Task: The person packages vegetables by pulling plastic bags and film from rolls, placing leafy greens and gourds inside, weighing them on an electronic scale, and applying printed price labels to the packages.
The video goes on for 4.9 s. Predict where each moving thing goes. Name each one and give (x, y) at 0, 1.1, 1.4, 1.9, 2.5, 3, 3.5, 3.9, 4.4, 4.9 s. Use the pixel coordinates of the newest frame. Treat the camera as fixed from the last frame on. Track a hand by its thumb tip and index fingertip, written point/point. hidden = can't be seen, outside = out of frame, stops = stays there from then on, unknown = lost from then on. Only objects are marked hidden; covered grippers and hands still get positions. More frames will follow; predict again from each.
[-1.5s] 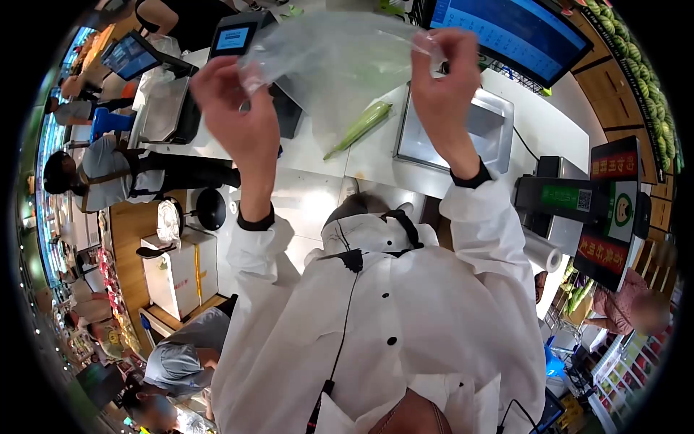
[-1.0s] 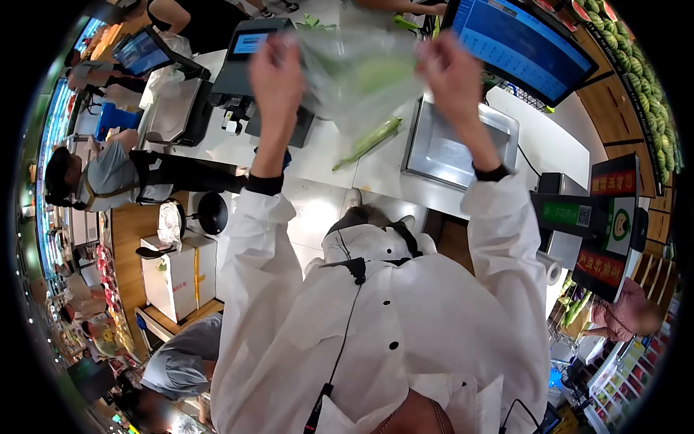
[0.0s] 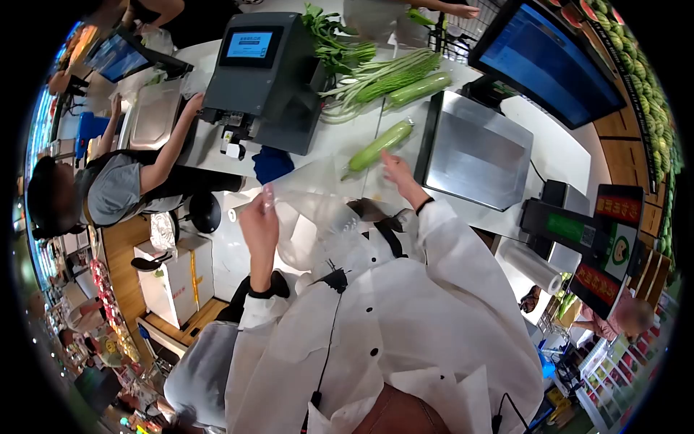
clear plastic bag: (309, 212) (404, 156) (396, 159) (381, 161) (368, 159) (363, 175) (363, 173) (365, 176) (359, 174) (366, 162)
smooth pale green gourd: (380, 145) (409, 217) (401, 187) (379, 168) (366, 149) (359, 149) (364, 140) (358, 153) (360, 151) (365, 150)
smooth pale green gourd: (419, 89) (419, 89) (419, 89) (419, 89) (419, 89) (419, 89) (419, 89) (419, 89) (415, 107) (410, 201)
left hand: (275, 188)/(272, 205) (403, 207)/(392, 201) (395, 200)/(401, 190) (376, 204)/(378, 189) (350, 199)/(348, 182) (334, 220)/(334, 209) (347, 221)/(349, 214) (335, 226)/(337, 207) (338, 198)/(333, 199) (360, 174)/(346, 190)
right hand: (381, 152)/(384, 159) (403, 214)/(406, 198) (399, 193)/(407, 163) (369, 178)/(381, 147) (369, 171)/(375, 141) (359, 171)/(367, 144) (375, 161)/(372, 140) (402, 138)/(402, 141) (405, 103)/(414, 112) (416, 232)/(420, 207)

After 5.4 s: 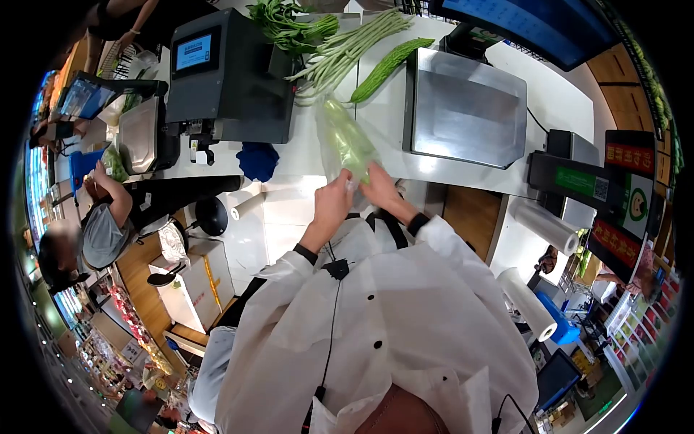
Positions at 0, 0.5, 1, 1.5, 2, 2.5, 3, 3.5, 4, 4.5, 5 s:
clear plastic bag: (343, 141) (341, 147) (353, 153) (356, 148) (434, 127) (469, 108) (466, 118) stops
smooth pale green gourd: (337, 132) (332, 136) (342, 144) (350, 138) (436, 119) (480, 103) (474, 110) stops
smooth pale green gourd: (352, 139) (348, 127) (354, 128) (361, 131) (451, 116) (479, 85) (471, 89) stops
left hand: (354, 186)/(349, 178) (345, 201)/(345, 195) (330, 160)/(343, 163) (346, 131)/(346, 139) (450, 97)/(448, 106) (493, 132)/(491, 138) (450, 178)/(444, 179) (409, 171)/(409, 176) (426, 162)/(424, 165) (449, 150)/(445, 153) (488, 192)/(515, 170)
right hand: (356, 182)/(363, 163) (344, 153)/(341, 131) (398, 181)/(388, 189) (397, 149)/(374, 147) (486, 157)/(483, 140) (521, 140)/(521, 120) (539, 190)/(549, 182) (484, 20)/(494, 7) (545, 189)/(545, 184) (507, 179)/(514, 173) (503, 170)/(513, 164)

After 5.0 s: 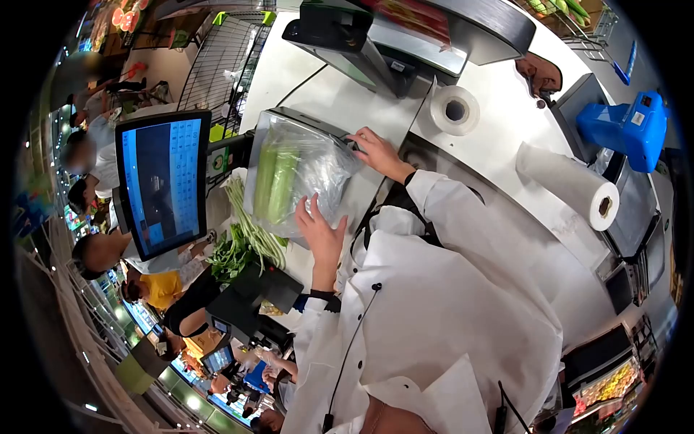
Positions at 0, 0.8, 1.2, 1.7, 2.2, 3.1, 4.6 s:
clear plastic bag: (301, 177) (301, 177) (293, 178) (285, 190) (292, 173) (297, 188) (286, 201)
smooth pale green gourd: (282, 182) (282, 182) (282, 182) (282, 182) (297, 192) (301, 197) (288, 207)
smooth pale green gourd: (265, 179) (265, 179) (265, 179) (265, 179) (283, 185) (281, 190) (266, 207)
left hand: (344, 219)/(316, 196) (341, 219)/(310, 200) (293, 231)/(288, 225) (285, 246)/(281, 245) (255, 207)/(253, 202) (297, 216)/(274, 187) (297, 217)/(287, 214)
right hand: (357, 154)/(351, 139) (361, 153)/(360, 147) (355, 202)/(340, 188) (314, 175)/(281, 176) (264, 148)/(245, 141) (286, 192)/(252, 167) (293, 217)/(285, 205)

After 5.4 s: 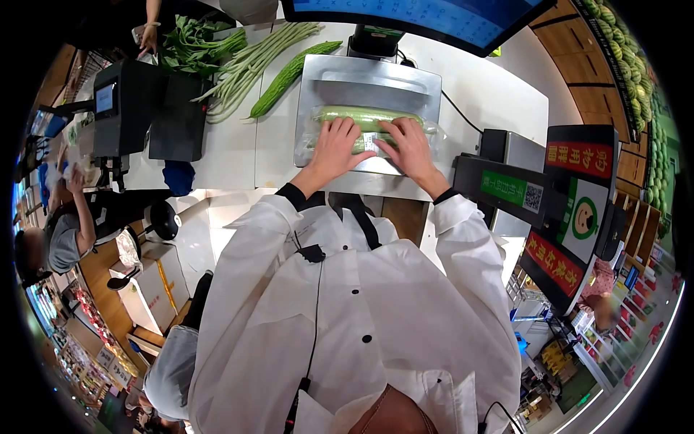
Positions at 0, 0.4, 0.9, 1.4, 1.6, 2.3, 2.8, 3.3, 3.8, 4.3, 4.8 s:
clear plastic bag: (371, 132) (368, 129) (366, 130) (377, 150) (440, 134) (480, 92) (474, 91) stops
smooth pale green gourd: (367, 141) (364, 141) (362, 141) (369, 149) (432, 131) (479, 85) (468, 88) (468, 88) (468, 88) (468, 88) hidden
smooth pale green gourd: (369, 117) (369, 118) (363, 117) (392, 147) (453, 134) (490, 93) (482, 91) (482, 91) (482, 91) (482, 91) hidden
bumpy green bitter gourd: (287, 77) (287, 77) (287, 77) (287, 77) (287, 77) (287, 77) (287, 77) (297, 69) (270, 112) (269, 135) (272, 134)
roll of clear plastic bags: (478, 244) (478, 244) (478, 244) (478, 244) (478, 244) (478, 244) (478, 244) (478, 244) (478, 244) (474, 240) (429, 252)
white printed price label: (371, 141) (372, 143) (373, 144) (372, 150) (439, 129) (478, 81) (466, 75) (466, 75) hidden hidden hidden
left hand: (372, 154)/(357, 134) (368, 156)/(354, 130) (357, 161)/(343, 143) (395, 172)/(377, 153) (441, 159)/(429, 131) (476, 105)/(470, 95) (305, 61)/(298, 54) (282, 100)/(274, 87) (260, 136)/(264, 135) (272, 159)/(273, 157) (279, 168)/(260, 156)
right hand: (379, 143)/(383, 127) (375, 158)/(367, 137) (386, 155)/(372, 102) (391, 180)/(394, 163) (437, 166)/(437, 155) (474, 102)/(476, 104) (470, 130)/(481, 127) (390, 262)/(396, 257) (409, 281)/(416, 281) (456, 235)/(476, 241) (414, 252)/(426, 243)

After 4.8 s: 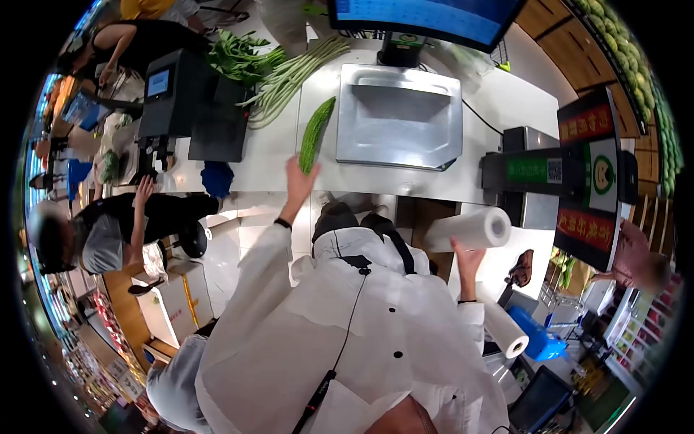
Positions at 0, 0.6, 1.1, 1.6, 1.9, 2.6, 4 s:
bumpy green bitter gourd: (314, 132) (297, 141) (297, 141) (297, 141) (297, 141) (297, 141) (310, 132)
roll of clear plastic bags: (468, 230) (295, 144) (268, 146) (251, 147) (259, 156) (229, 132) (237, 159)
clear plastic bag: hidden hidden (309, 124) (341, 161) (374, 172) (457, 244) (419, 144)
left hand: (319, 167)/(301, 156) (329, 169)/(309, 132) (277, 147)/(291, 132) (240, 145)/(274, 143) (255, 168)/(289, 156) (255, 146)/(243, 134) (313, 134)/(297, 128)
right hand: (453, 238)/(464, 230) (302, 164)/(329, 128) (326, 117)/(314, 119) (450, 158)/(447, 147) (494, 183)/(488, 181) (505, 249)/(498, 247) (497, 147)/(485, 139)

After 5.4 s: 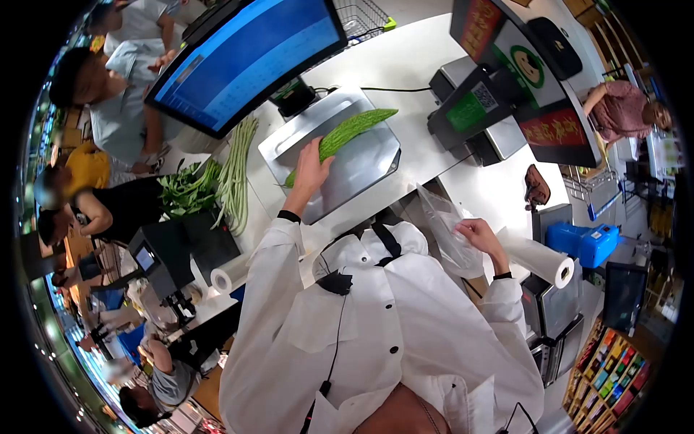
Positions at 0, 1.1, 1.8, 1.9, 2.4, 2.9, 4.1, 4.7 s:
bumpy green bitter gourd: (342, 136) (329, 144) stops
clear plastic bag: (450, 230) (323, 224) (294, 249) (295, 244) (298, 237) (304, 237) (303, 239) (297, 241)
left hand: (332, 157)/(321, 137) (312, 246)/(316, 241) (284, 258)/(291, 258) (284, 253)/(291, 252) (288, 250)/(295, 248) (293, 250)/(300, 248) (293, 253)/(299, 249) (289, 259)/(294, 254)
right hand: (458, 228)/(457, 234) (328, 175)/(325, 162) outside unknown

